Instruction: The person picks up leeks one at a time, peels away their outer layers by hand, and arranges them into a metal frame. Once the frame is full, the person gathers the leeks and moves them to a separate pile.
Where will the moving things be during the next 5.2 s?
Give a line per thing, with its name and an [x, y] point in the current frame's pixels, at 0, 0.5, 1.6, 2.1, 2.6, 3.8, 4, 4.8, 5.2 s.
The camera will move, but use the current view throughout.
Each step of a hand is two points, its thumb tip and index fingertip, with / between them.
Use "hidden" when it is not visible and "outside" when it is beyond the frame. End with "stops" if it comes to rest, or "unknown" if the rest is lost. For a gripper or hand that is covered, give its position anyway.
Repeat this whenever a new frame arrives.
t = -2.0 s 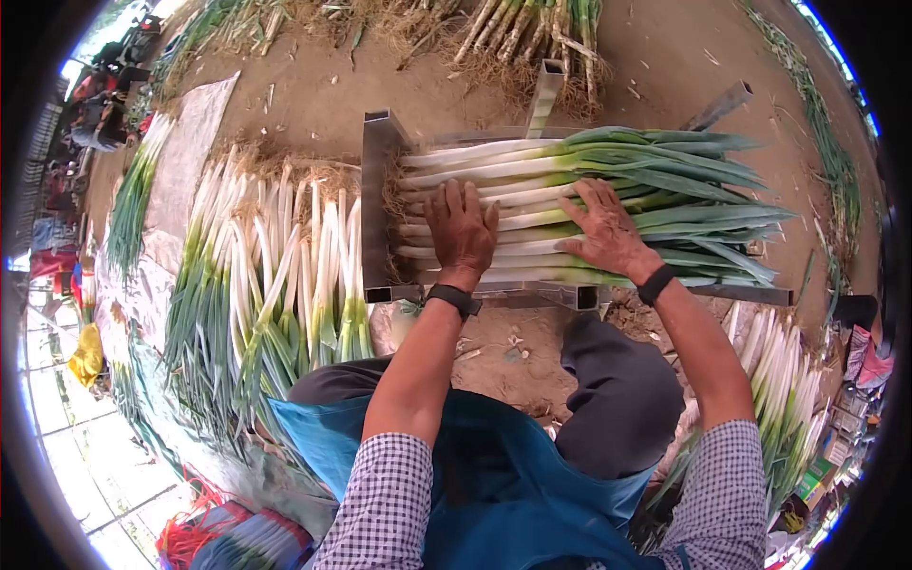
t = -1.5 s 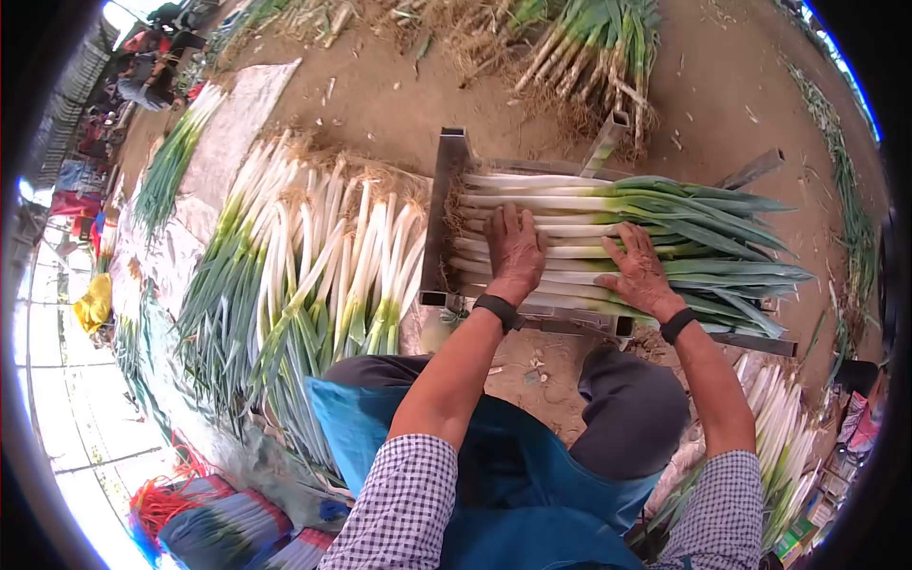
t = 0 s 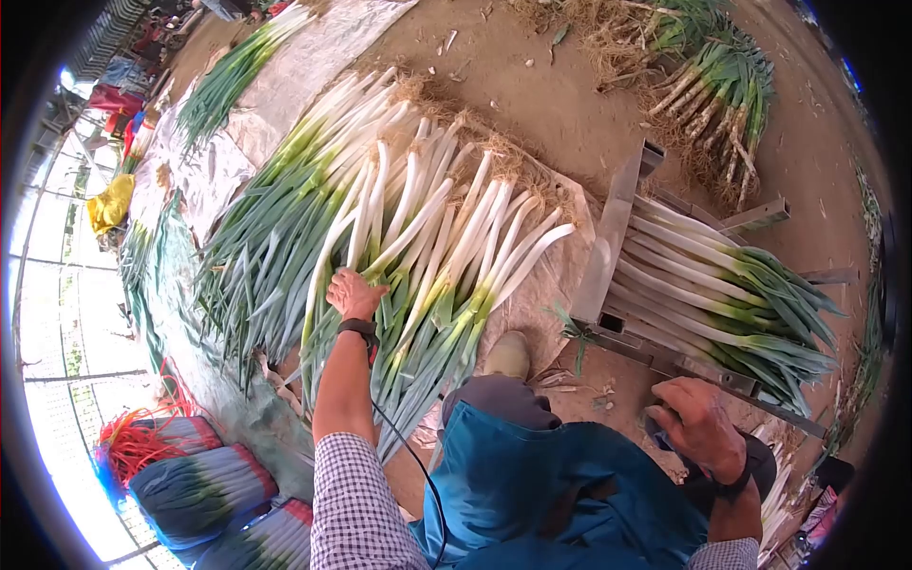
leek with white stalk and green leaves: [372, 271] [411, 300] [385, 308] [385, 308] [395, 291] hidden hidden [752, 336] [761, 346]
left hand: [383, 291]/[345, 273] [421, 313]/[413, 303] [378, 273]/[378, 268] [360, 284]/[352, 271] [390, 293]/[386, 285] unknown
right hand: [654, 416]/[660, 395] [643, 417]/[649, 400] [628, 404]/[634, 389] [630, 425]/[641, 415] [634, 426]/[644, 413] unknown

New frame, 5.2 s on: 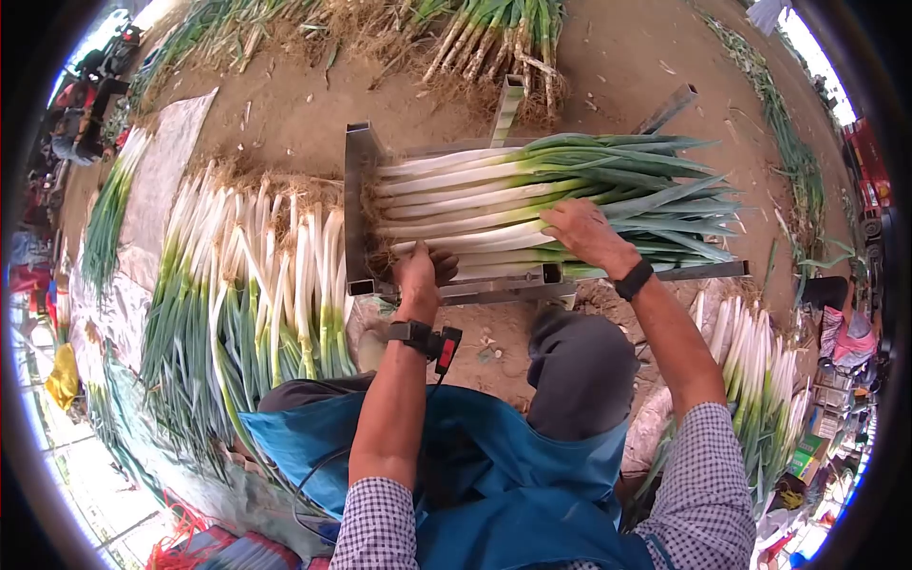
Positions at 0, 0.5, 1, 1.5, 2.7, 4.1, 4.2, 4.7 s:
leek with white stalk and green leaves: [563, 225] [546, 231] [555, 232] [540, 221] [536, 223] [536, 232] stops
leek with white stalk and green leaves: hidden hidden hidden hidden [264, 294] [264, 349] [244, 351] [341, 98]
left hand: [419, 239]/[433, 247] [417, 238]/[410, 250] [421, 223]/[428, 231] [415, 226]/[424, 231] [405, 226]/[419, 249] [272, 359]/[267, 358] [251, 355]/[245, 353] [216, 337]/[152, 285]
right hand: [550, 231]/[550, 224] [536, 239]/[531, 225] [542, 247]/[542, 235] [529, 231]/[526, 221] [523, 227]/[527, 225] [367, 378]/[366, 369] [370, 384]/[369, 374] [453, 346]/[346, 202]

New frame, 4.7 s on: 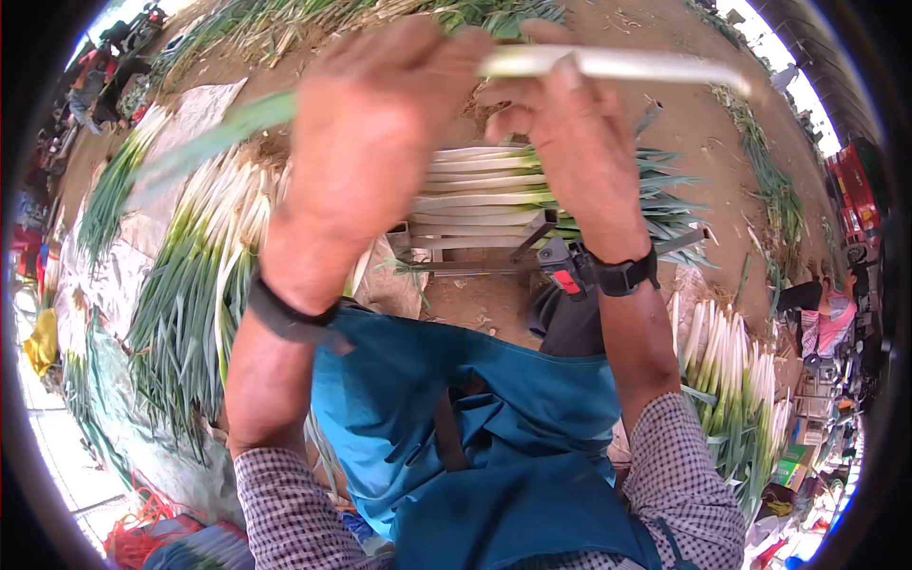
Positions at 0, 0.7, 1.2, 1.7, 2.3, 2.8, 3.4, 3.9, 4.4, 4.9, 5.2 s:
leek with white stalk and green leaves: [428, 68] [769, 84] [568, 231] [547, 218] [542, 223] [550, 200] [542, 219] [540, 229] [551, 228] [551, 227] [560, 220]
left hand: [444, 84]/[474, 38] [477, 265]/[469, 253] [470, 235]/[476, 241] [433, 227]/[438, 235] [456, 230]/[453, 236] [458, 232]/[464, 243] [460, 236]/[465, 245] [458, 243]/[448, 237] [462, 234]/[463, 224] [454, 244]/[453, 232] [461, 232]/[459, 223]
right hand: [556, 61]/[517, 55] [761, 87]/[767, 70] [559, 224]/[550, 221] [576, 225]/[553, 214] [547, 233]/[547, 227] [533, 194]/[534, 187] [532, 217]/[527, 209] [537, 229]/[527, 222] [549, 228]/[547, 227] [566, 224]/[562, 215] [567, 207]/[566, 200]

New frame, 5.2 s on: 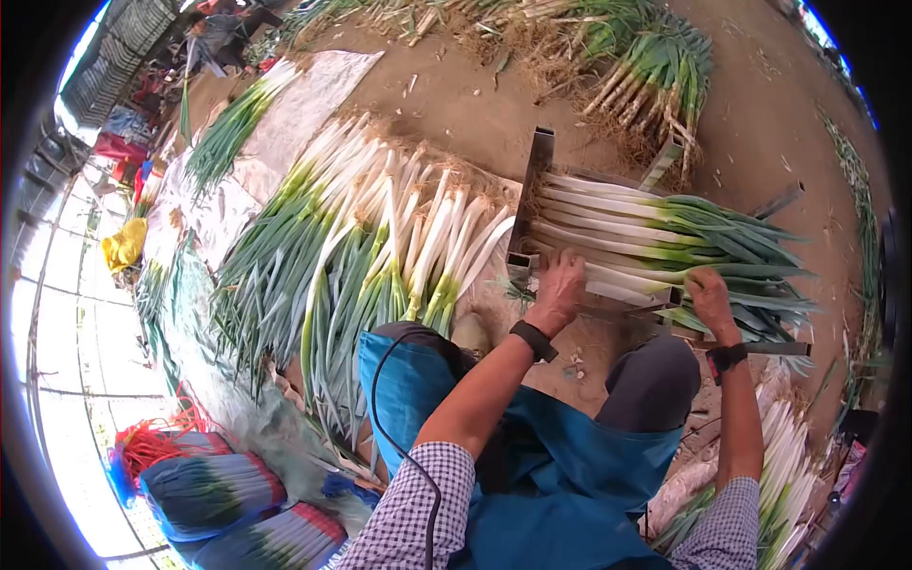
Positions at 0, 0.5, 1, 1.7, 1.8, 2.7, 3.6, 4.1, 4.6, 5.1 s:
leek with white stalk and green leaves: [681, 291] [660, 285] stops
leek with curved white stalk and green leaves: [398, 268] [398, 268] [398, 268] [381, 260] [368, 257] hidden [748, 267] [704, 282] [656, 294] [678, 297]
left hand: [582, 278]/[583, 268] [252, 233]/[252, 222] [387, 298]/[388, 295] [381, 243]/[390, 246] [363, 232]/[374, 233] [627, 267]/[641, 247] [568, 276]/[571, 288] [563, 275]/[565, 279] [559, 280]/[568, 275] [548, 263]/[563, 268]
right hand: [691, 280]/[692, 271] [700, 178]/[692, 159] [579, 218]/[583, 208] [573, 242]/[572, 235] [553, 248]/[553, 244] unknown

